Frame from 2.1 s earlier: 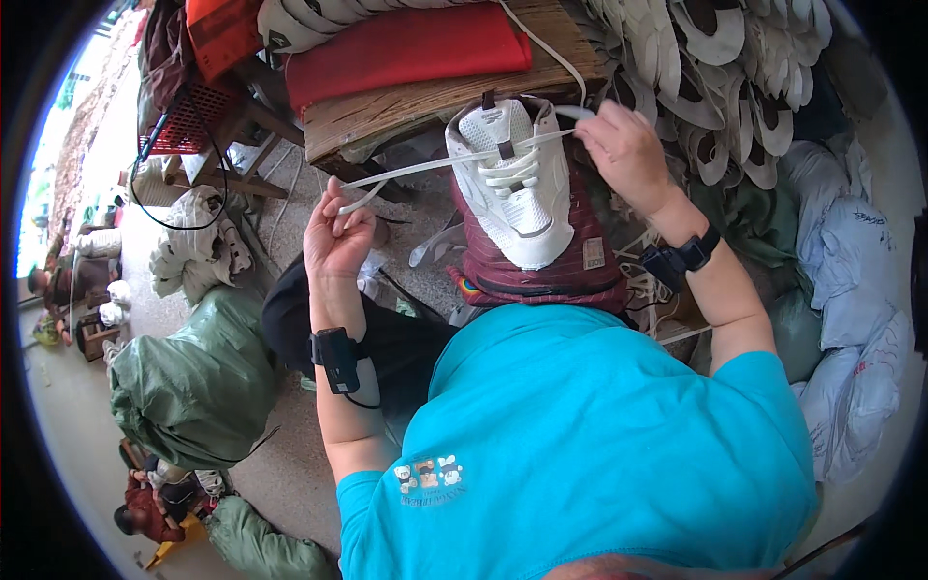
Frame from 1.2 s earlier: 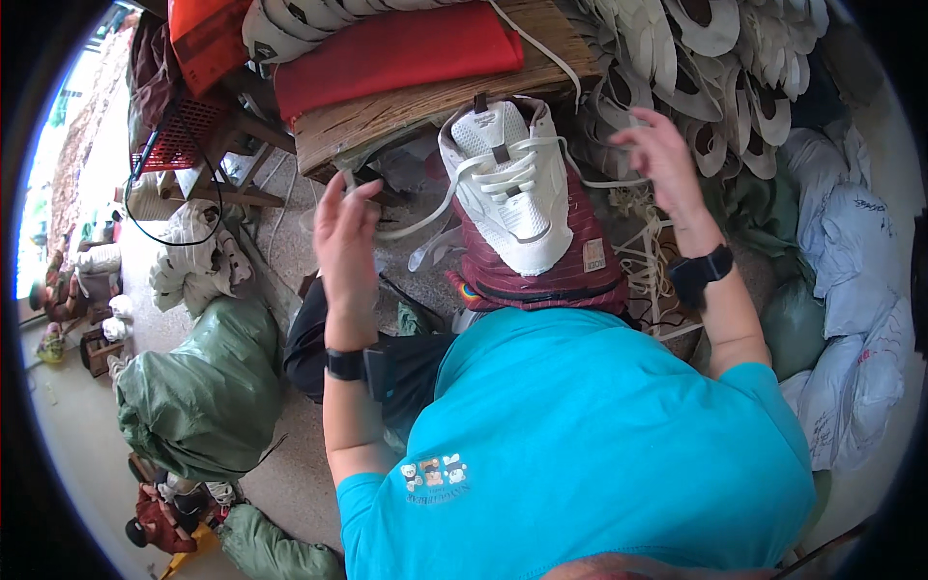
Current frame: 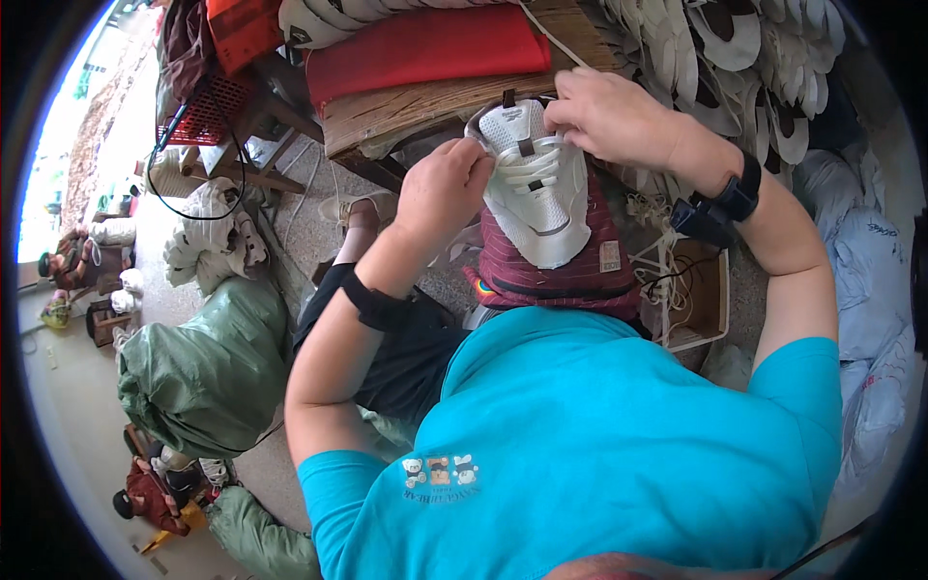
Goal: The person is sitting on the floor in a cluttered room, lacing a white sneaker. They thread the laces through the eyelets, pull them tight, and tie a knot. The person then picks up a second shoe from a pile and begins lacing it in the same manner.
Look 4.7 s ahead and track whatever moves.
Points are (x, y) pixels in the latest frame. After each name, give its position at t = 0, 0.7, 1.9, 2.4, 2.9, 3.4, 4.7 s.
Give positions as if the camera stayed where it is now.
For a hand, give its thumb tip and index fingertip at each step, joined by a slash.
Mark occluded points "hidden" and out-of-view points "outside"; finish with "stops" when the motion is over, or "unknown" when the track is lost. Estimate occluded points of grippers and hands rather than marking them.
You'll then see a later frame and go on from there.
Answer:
white shoelace: (526, 161) (524, 157) (547, 145) (527, 148) (522, 147) (522, 155) (528, 154)
left hand: (482, 165)/(478, 161) (489, 144)/(483, 149) (515, 86)/(514, 58) (439, 136)/(442, 123) (404, 148)/(406, 142) (462, 155)/(460, 153) (463, 141)/(458, 136)
right hand: (570, 132)/(561, 120) (547, 128)/(567, 137) (495, 28)/(490, 39) (585, 90)/(577, 83) (583, 120)/(578, 117) (566, 124)/(556, 109) (510, 109)/(505, 107)

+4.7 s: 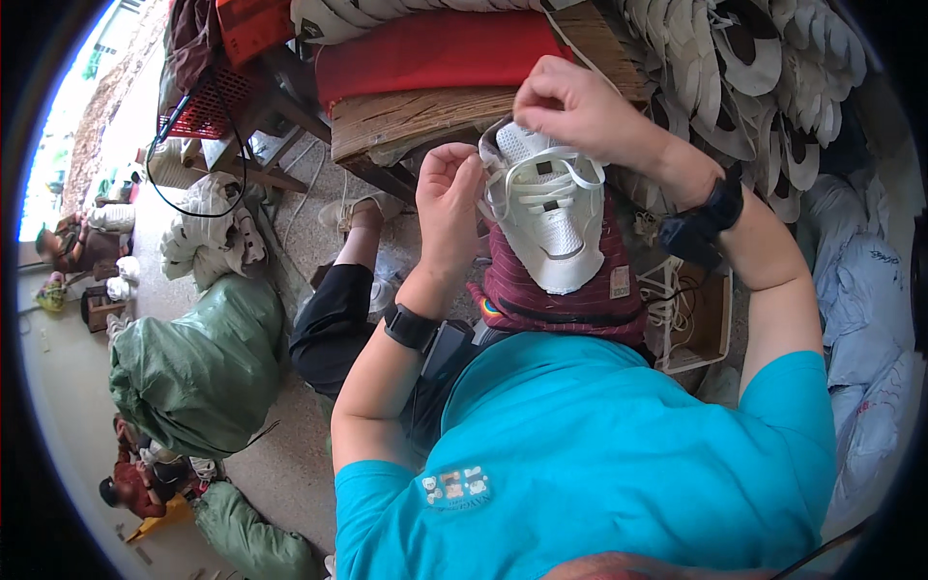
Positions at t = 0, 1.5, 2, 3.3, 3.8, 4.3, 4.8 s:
white sneaker upper: (547, 204) (545, 204) (554, 237) hidden hidden hidden hidden
white sneaker upper: hidden hidden (399, 238) (567, 190) (553, 195) (553, 198) (553, 187)
left hand: (476, 156)/(472, 150) (452, 273)/(439, 248) (375, 257)/(374, 250) (525, 119)/(498, 89) (482, 128)/(488, 115) (474, 131)/(489, 111) (453, 171)/(466, 157)
right hand: (529, 126)/(524, 123) (544, 109)/(540, 102) (468, 144)/(456, 187) (580, 110)/(573, 92) (627, 110)/(588, 114) (663, 265)/(671, 270) (672, 273)/(676, 271)

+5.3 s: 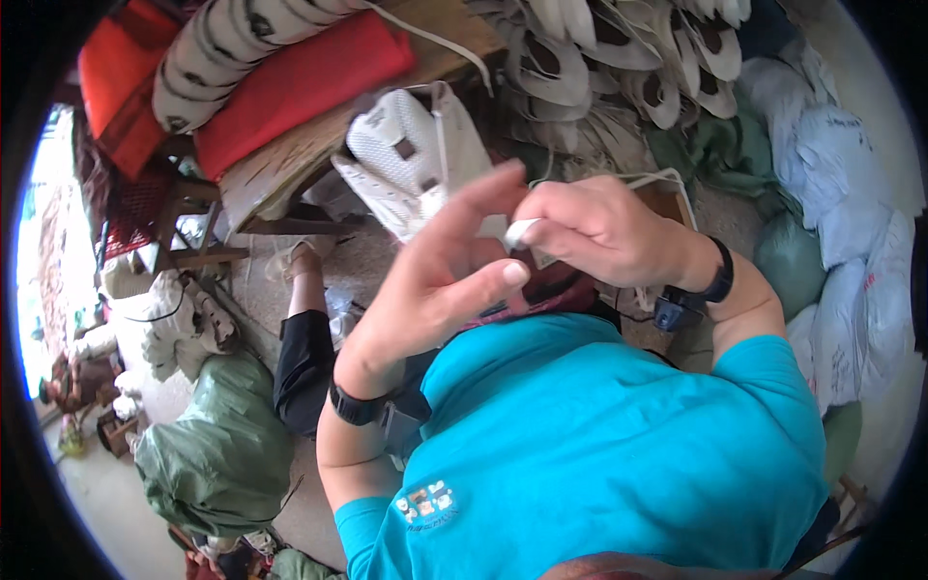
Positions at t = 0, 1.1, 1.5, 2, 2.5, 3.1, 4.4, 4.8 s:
white sneaker upper: (418, 167) (418, 167) (430, 181) (431, 183) (433, 182) (429, 179) (434, 188) (434, 188)
white shoelace: (519, 232) (449, 214) (447, 182) (447, 190) (449, 185) (445, 183) (427, 191) (447, 181)
left hand: (507, 255)/(507, 185) (448, 219)/(460, 228) (434, 211)/(431, 183) (439, 214)/(432, 189) (439, 215)/(437, 190) (440, 212)/(433, 189) (224, 326)/(224, 320) (237, 319)/(240, 307)
right hand: (537, 219)/(527, 218) (465, 211)/(456, 201) (475, 174)/(459, 166) (459, 189)/(462, 176) (458, 176)/(460, 175) (451, 182)/(453, 182) (508, 178)/(507, 170) (586, 179)/(585, 185)

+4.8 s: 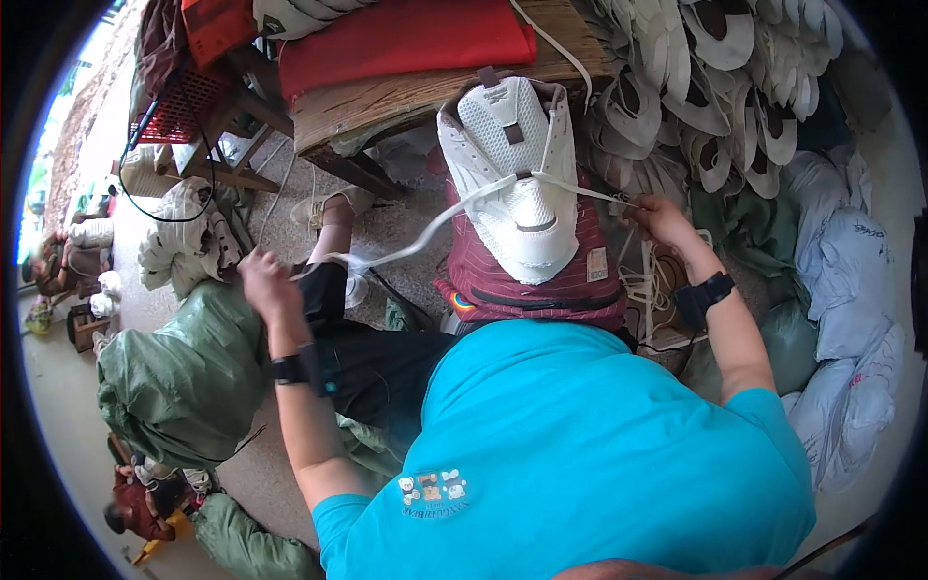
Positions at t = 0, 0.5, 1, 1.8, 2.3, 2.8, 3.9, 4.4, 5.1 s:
white shoelace: (508, 180) (534, 175) (522, 176) (524, 175) (527, 176) (517, 170) (497, 155) (499, 163) (528, 148)
left hand: (249, 257)/(256, 246) (478, 188)/(494, 210) (490, 189)/(498, 216) (481, 188)/(485, 158) (494, 176)/(480, 174) (498, 129)/(485, 145) (480, 110)/(480, 113) (461, 96)/(475, 86) outside/(475, 18)
right hand: (631, 214)/(626, 219) (727, 245)/(725, 238) (640, 166)/(628, 164) (550, 172)/(560, 168) (560, 173)/(546, 141) (549, 172)/(555, 143) (491, 133)/(489, 122) (531, 72)/(538, 68) (548, 87)/(557, 85)

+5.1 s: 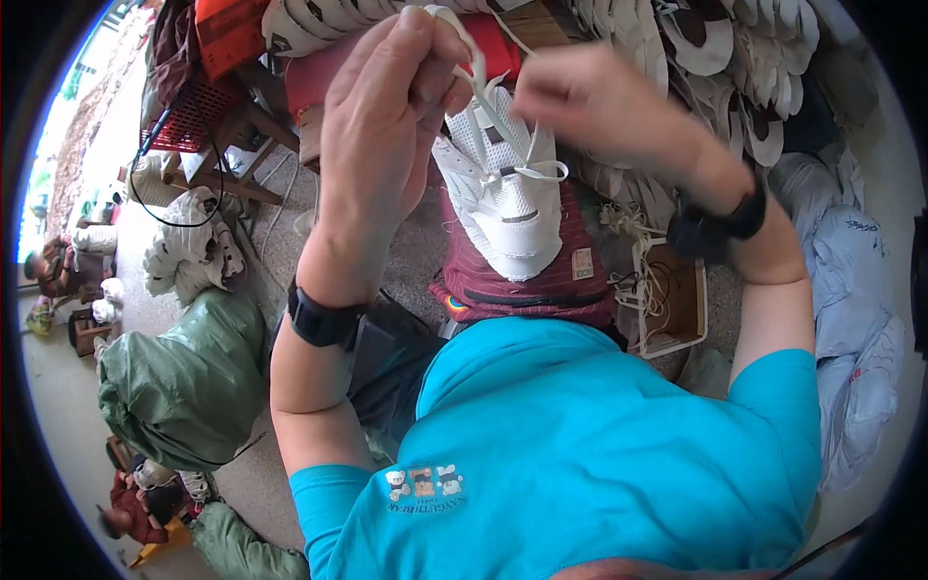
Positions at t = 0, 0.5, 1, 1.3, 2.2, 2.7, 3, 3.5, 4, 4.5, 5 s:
white sneaker upper: (508, 181) (495, 174) (496, 177) (494, 185) (487, 191) (494, 188) (501, 184) stops
white shoelace: (500, 152) (481, 124) (483, 111) (468, 118) (464, 151) (468, 141) (470, 153) (503, 172) stops
left hand: (402, 23)/(446, 47) (430, 44)/(478, 68) outside/(392, 7) (344, 21)/(404, 34) (358, 18)/(410, 35) outside (231, 126)/(243, 121) (233, 257)/(234, 258) (336, 187)/(349, 177) (466, 187)/(474, 202) (471, 187)/(460, 187)
right hand: (522, 99)/(531, 97) (484, 223)/(490, 207) (481, 229)/(484, 217) (510, 184)/(506, 173) (495, 207)/(498, 190) (490, 196)/(484, 179) (576, 57)/(573, 80) (720, 95)/(716, 92) (655, 121)/(644, 121) (549, 155)/(542, 169) (546, 159)/(541, 172)

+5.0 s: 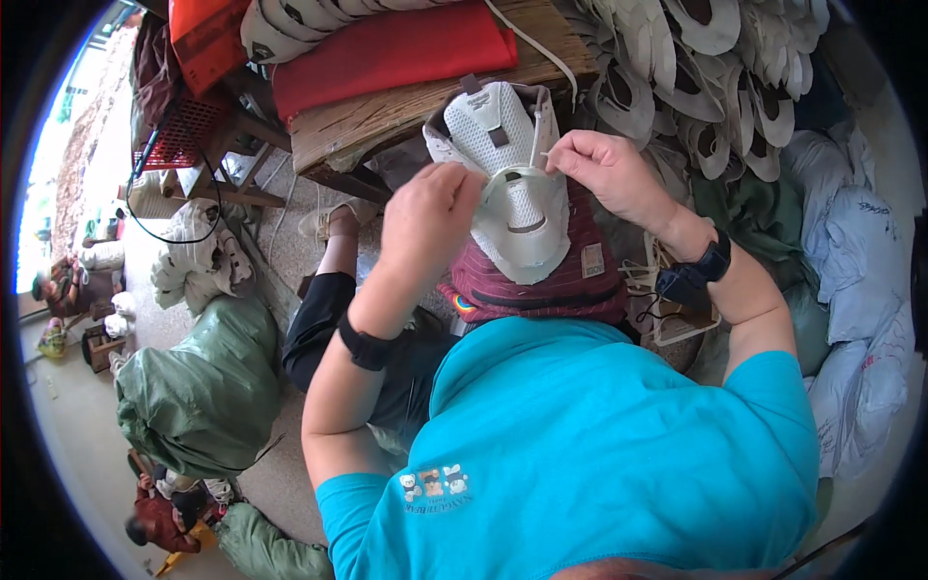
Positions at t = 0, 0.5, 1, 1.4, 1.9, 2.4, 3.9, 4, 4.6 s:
white shoelace: (510, 173) (503, 175) (516, 168) (523, 166) (510, 163) (460, 233) (518, 194) (527, 184) (501, 150)
left hand: (475, 185)/(463, 185) (469, 178)/(461, 166) (487, 109)/(496, 131) (501, 113)/(518, 121) (481, 120)/(498, 123) (183, 40)/outside (456, 149)/(445, 142) (449, 137)/(439, 126) (248, 144)/(266, 154)
right hand: (554, 153)/(549, 166) (542, 154)/(538, 129) (538, 149)/(544, 133) (515, 105)/(522, 107) (519, 125)/(525, 132) (450, 4)/(409, 47) unknown

